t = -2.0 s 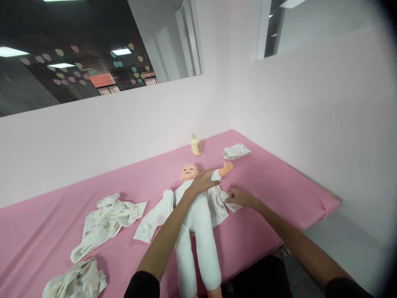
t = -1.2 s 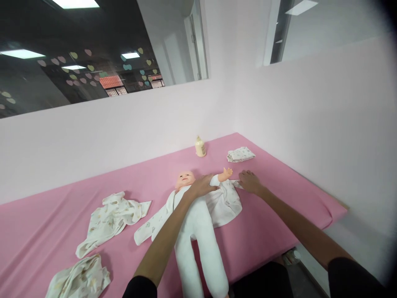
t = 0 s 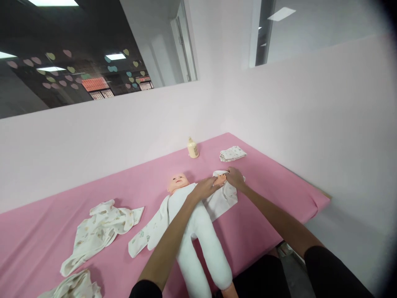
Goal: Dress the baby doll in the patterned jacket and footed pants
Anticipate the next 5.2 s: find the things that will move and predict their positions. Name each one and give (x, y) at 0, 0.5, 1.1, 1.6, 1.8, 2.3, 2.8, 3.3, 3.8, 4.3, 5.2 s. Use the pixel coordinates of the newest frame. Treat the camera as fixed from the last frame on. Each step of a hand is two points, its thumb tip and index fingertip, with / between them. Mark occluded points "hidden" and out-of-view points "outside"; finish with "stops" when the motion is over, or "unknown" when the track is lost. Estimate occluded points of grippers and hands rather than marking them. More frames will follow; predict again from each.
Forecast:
white patterned jacket: (221, 199) (221, 199) (217, 197) (214, 200) (210, 203) (212, 204) (206, 204) (204, 203) (202, 203) (201, 201) (198, 203)
left hand: (222, 185)/(218, 186) (220, 188)/(217, 189) (211, 189)/(214, 189) (170, 226)/(163, 220) (166, 234)/(165, 231) (179, 226)/(177, 223) (173, 193)/(173, 200) (176, 192)/(177, 192) (176, 191)/(177, 190) (180, 191)/(181, 190) (179, 191)/(182, 190)
right hand: (225, 175)/(228, 177) (226, 180)/(227, 181) (214, 188)/(211, 181) (224, 207)/(230, 212) (215, 217)/(218, 222) unknown

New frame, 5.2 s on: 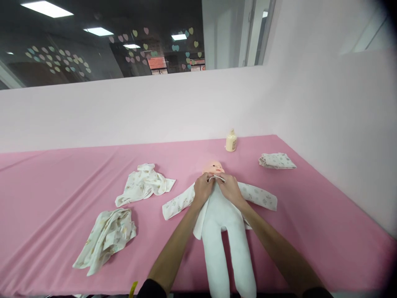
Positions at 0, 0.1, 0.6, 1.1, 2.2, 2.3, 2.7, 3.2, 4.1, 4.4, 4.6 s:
white patterned jacket: (228, 197) (228, 198) (224, 195) (223, 196) (222, 195) (223, 196) (219, 192) (221, 187) stops
left hand: (212, 178)/(215, 178) (212, 178)/(215, 178) (214, 178)/(215, 177) (212, 176)/(212, 182) (214, 179)/(216, 182) (214, 179)/(216, 183) (216, 186)/(213, 185) (206, 188)/(207, 191) (212, 186)/(214, 191) (215, 188)/(217, 195) (215, 189)/(218, 195)
right hand: (218, 178)/(212, 177) (218, 179)/(212, 176) (216, 182)/(209, 176) (216, 185)/(213, 176) (217, 187)/(210, 185) (217, 187)/(210, 184) (221, 190)/(217, 187) (227, 189)/(224, 190) (226, 186)/(232, 193) (224, 185)/(226, 193) (223, 187)/(220, 192)

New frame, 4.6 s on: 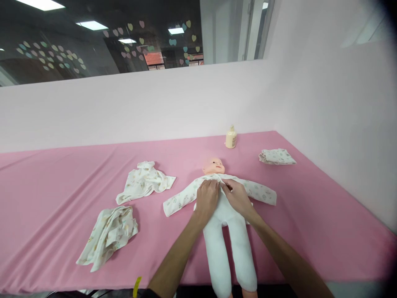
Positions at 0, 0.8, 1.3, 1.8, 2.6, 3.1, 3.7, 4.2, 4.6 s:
white patterned jacket: (220, 183) (220, 186) (218, 190) (217, 190) (217, 190) (219, 188) stops
left hand: (215, 185)/(218, 191) (215, 187)/(218, 193) (214, 184)/(211, 191) (215, 182)/(213, 189) (215, 183)/(213, 192) (207, 198)/(206, 206) (215, 199)/(217, 201) (220, 202)/(223, 207) (219, 202)/(222, 209)
right hand: (223, 184)/(220, 189) (221, 192)/(216, 181) (223, 197)/(213, 182) (223, 200)/(215, 182) (223, 199)/(220, 182) (229, 203)/(226, 202) (234, 200)/(228, 204) (229, 203)/(223, 205) (228, 214)/(223, 198)

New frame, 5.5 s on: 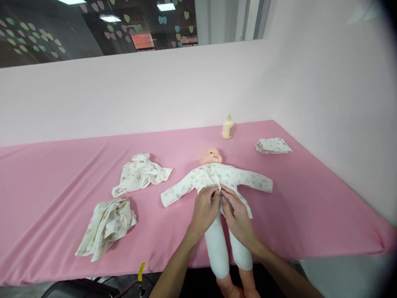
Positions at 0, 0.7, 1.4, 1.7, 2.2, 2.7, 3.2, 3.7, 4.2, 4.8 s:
left hand: (218, 191)/(223, 198) (216, 189)/(220, 196) (215, 188)/(219, 194) (215, 186)/(217, 196) (215, 185)/(215, 195) (217, 186)/(214, 196) (217, 186)/(216, 195) (217, 186)/(217, 195) (216, 185)/(213, 195) (212, 215)/(214, 217)
right hand: (224, 200)/(218, 187) (226, 205)/(218, 187) (224, 194)/(219, 187) (225, 198)/(219, 188) (225, 201)/(218, 190) (225, 202)/(218, 192) (225, 203)/(218, 190) (223, 206)/(218, 190) (222, 211)/(218, 191) (228, 219)/(224, 205)

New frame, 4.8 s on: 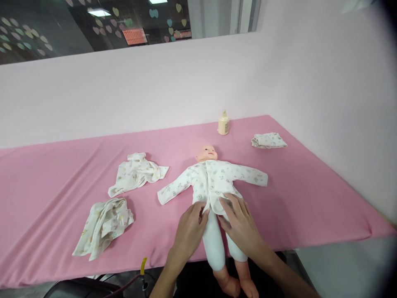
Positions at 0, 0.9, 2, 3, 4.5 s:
baby doll: (215, 198) (215, 198) (212, 181) (211, 175) (222, 184)
white patterned jacket: (213, 182) (213, 185) (211, 169) (211, 164) (221, 155)
patterned footed pants: (268, 141) (268, 141) (268, 141) (268, 139) (243, 187)
left hand: (207, 210)/(209, 213) (207, 216)/(209, 217) (198, 159)/(196, 159) (198, 158)/(200, 158) (220, 173)/(213, 178)
right hand: (224, 214)/(219, 201) (236, 213)/(232, 214) (222, 159)/(220, 159) (263, 145)/(262, 140) (268, 176)/(258, 173)

